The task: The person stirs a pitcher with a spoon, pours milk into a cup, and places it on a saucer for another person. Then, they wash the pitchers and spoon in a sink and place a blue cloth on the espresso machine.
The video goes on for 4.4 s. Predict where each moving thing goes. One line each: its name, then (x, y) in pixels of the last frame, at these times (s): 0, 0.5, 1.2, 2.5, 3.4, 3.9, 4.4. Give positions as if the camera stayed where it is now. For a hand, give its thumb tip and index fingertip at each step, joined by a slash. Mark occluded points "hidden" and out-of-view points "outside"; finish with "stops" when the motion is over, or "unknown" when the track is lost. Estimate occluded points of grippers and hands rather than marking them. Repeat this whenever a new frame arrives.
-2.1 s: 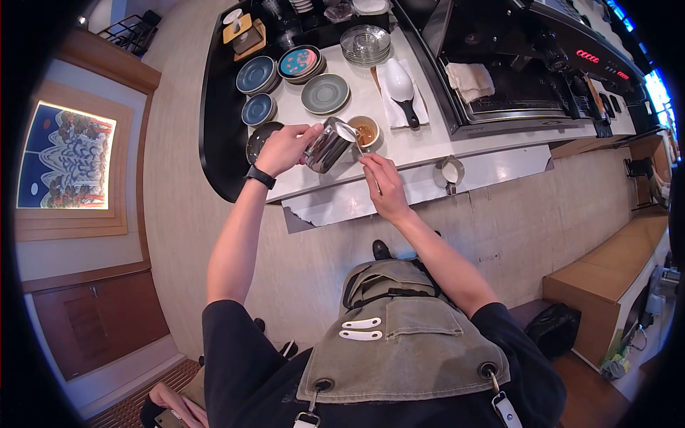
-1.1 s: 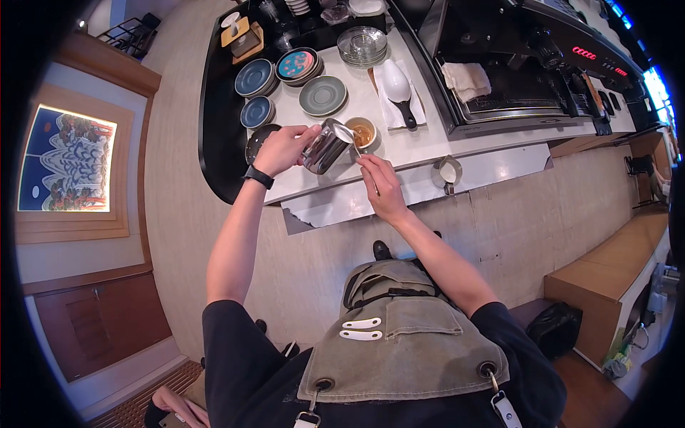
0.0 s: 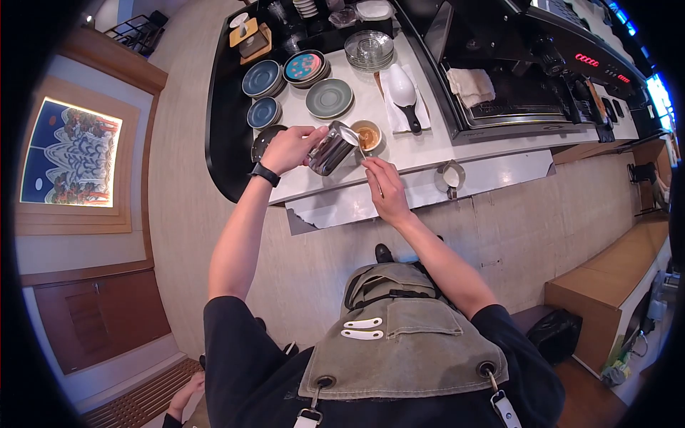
large steel milk pitcher: (333, 149) (333, 149) hidden (348, 151) (445, 186) (449, 188) (450, 192)
metal spoon: (363, 156) (364, 156) (364, 155) (382, 160) (467, 199) (468, 202) (469, 205)

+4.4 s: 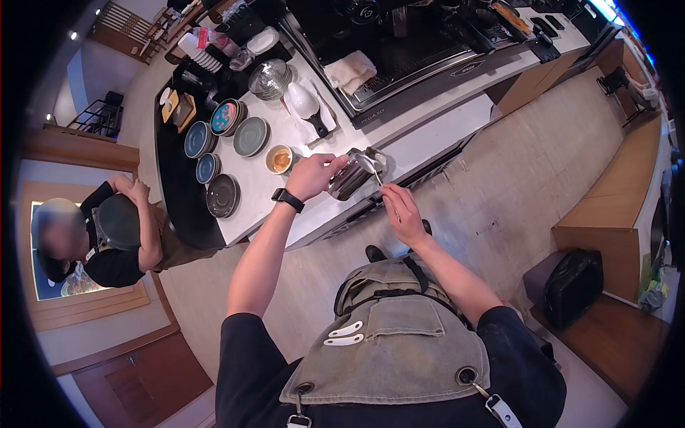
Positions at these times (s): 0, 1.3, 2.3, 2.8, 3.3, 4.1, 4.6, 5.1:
large steel milk pitcher: (351, 174) (350, 181) (346, 179) (344, 178) (343, 180) stops
metal spoon: (379, 180) (378, 187) (374, 185) (373, 184) (373, 186) (373, 189) stops
left hand: (346, 157)/(338, 170) (347, 164)/(335, 174) (344, 159)/(329, 175) (343, 159)/(330, 173) (344, 160)/(330, 174) (345, 161)/(331, 177) (343, 162)/(326, 179) (344, 162)/(327, 181)
right hand: (386, 199)/(384, 189) (385, 207)/(382, 196) (380, 205)/(378, 194) (378, 205)/(376, 194) (378, 207)/(376, 196) (379, 210)/(377, 199) stops

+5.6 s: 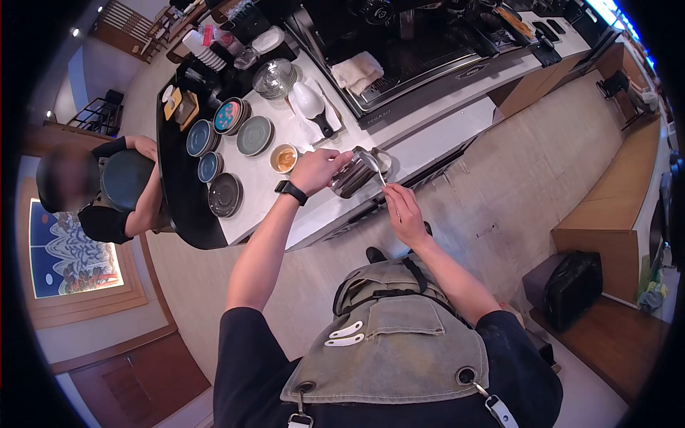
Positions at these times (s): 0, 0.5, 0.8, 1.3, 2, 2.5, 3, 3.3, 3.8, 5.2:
large steel milk pitcher: (354, 172) (327, 166) (275, 170) (245, 177) (248, 177) (246, 177) (247, 175) stops
metal spoon: (382, 178) (356, 169) (305, 169) (271, 172) (272, 173) (272, 171) (262, 153) (265, 145) (264, 136) (270, 134)
left hand: (351, 155)/(339, 170) (314, 150)/(311, 167) (260, 156)/(262, 170) (233, 163)/(232, 184) (236, 160)/(241, 175) (237, 161)/(236, 180) (240, 156)/(241, 170) (242, 152)/(242, 166) (245, 149)/(242, 168) (248, 149)/(246, 162)
right hand: (388, 199)/(386, 188) (367, 191)/(360, 178) (318, 187)/(307, 175) (283, 187)/(274, 176) (282, 187)/(275, 177) (286, 181)/(272, 174) (267, 149)/(266, 154) (267, 138)/(268, 139) (259, 141)/(263, 139) (266, 130)/(272, 133)

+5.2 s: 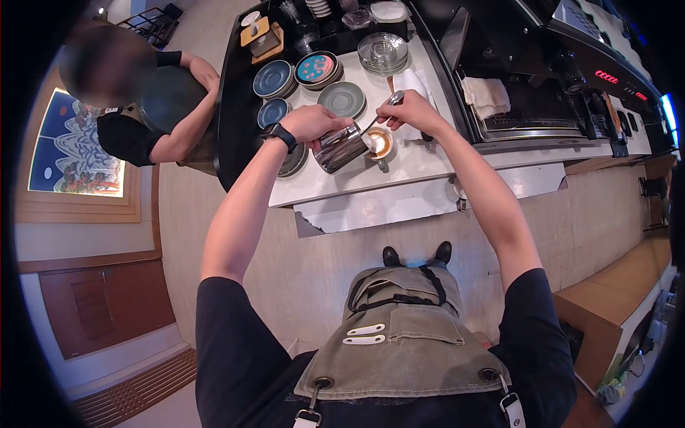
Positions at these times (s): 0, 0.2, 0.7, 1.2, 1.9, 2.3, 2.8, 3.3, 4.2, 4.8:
large steel milk pitcher: (341, 148) (341, 148) (342, 147) (343, 146) (343, 146) (343, 146) (342, 147) (339, 143) (383, 147) (520, 202)
metal spoon: (380, 116) (388, 113) (371, 111) (379, 113) (373, 110) (378, 114) (387, 111) (385, 111) (433, 131) (540, 198)
left hand: (353, 122)/(336, 133) (353, 123)/(337, 132) (354, 123)/(336, 133) (357, 121)/(337, 132) (357, 121)/(338, 131) (357, 123)/(336, 131) (355, 120)/(333, 135) (346, 116)/(329, 131) (338, 143)/(339, 164) (500, 219)/(499, 224)
right hand: (380, 110)/(381, 115) (392, 103)/(393, 108) (364, 115)/(364, 120) (380, 108)/(380, 114) (366, 111)/(366, 116) (376, 110)/(377, 116) (389, 104)/(390, 109) (388, 101)/(388, 105) (425, 160)/(434, 106) (517, 225)/(540, 180)

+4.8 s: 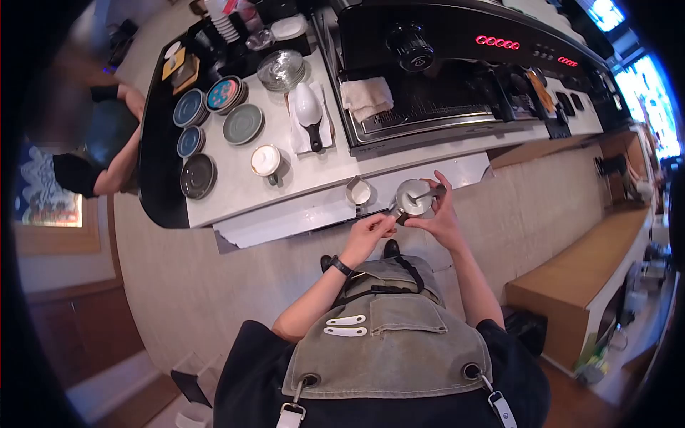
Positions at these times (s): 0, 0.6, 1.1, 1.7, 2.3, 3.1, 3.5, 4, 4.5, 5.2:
large steel milk pitcher: (413, 200) (404, 186) stops
metal spoon: (427, 194) (409, 199) (411, 192) (416, 195) stops
green coffee cup: (267, 162) (267, 162) (267, 162) (267, 162) (267, 162) (267, 162) (267, 162) (269, 162) (270, 162) (243, 155)
gray-green saucer: (243, 124) (243, 124) (243, 124) (243, 124) (243, 124) (243, 124) (243, 124) (243, 124) (242, 125) (237, 166)
left hand: (390, 221)/(394, 224) (373, 209)/(343, 190) (379, 201)/(356, 186) (344, 209)/(340, 202) (337, 249)/(331, 245) (226, 166)/(238, 160) (227, 156)/(248, 147) (230, 158)/(251, 149) (234, 141)/(229, 141) (235, 182)/(230, 177)
right hand: (407, 224)/(434, 174) (412, 202)/(405, 161) (411, 198)/(410, 157) (538, 124)/(543, 119) (535, 93)/(534, 86) (293, 209)/(308, 178) (257, 179)/(290, 145) (259, 179)/(291, 146) (260, 180)/(289, 144) (239, 174)/(255, 133)

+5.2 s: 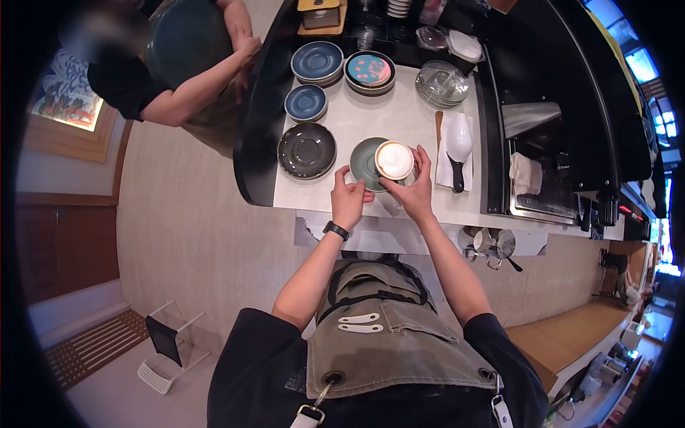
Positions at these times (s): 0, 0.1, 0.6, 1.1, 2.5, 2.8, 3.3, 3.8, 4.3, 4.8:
large steel milk pitcher: (502, 244) (502, 244) (502, 244) (502, 244) (502, 244) (502, 244) (502, 244) (504, 244) (529, 264) (580, 314)
metal spoon: (512, 262) (512, 262) (512, 262) (512, 262) (512, 262) (512, 262) (512, 262) (519, 253) (537, 280) (579, 328)
green coffee cup: (394, 162) (390, 162) (382, 169) (380, 168) (388, 170) (388, 170) (388, 170) (388, 170) hidden hidden
gray-green saucer: (369, 164) (368, 168) (369, 172) (371, 172) (393, 179) (393, 179) (393, 179) hidden hidden hidden
small steel milk pitcher: (476, 241) (476, 241) (476, 241) (476, 241) (476, 241) (476, 241) (476, 241) (478, 242) (498, 261) (567, 286)
left hand: (362, 181)/(351, 168) (362, 185)/(350, 172) (361, 190)/(350, 178) (360, 187)/(350, 177) (365, 314)/(369, 304) (393, 305)/(403, 289) (472, 266)/(461, 257) (479, 260)/(477, 258) (496, 282)/(493, 279) (564, 298)/(558, 299)
right hand: (382, 181)/(419, 146) (379, 182)/(414, 147) (372, 189)/(405, 153) (370, 189)/(404, 151) (408, 304)/(398, 291) (433, 326)/(425, 313) (499, 275)/(486, 270) (510, 260)/(499, 265) (532, 283)/(518, 281) (573, 328)/(565, 323)

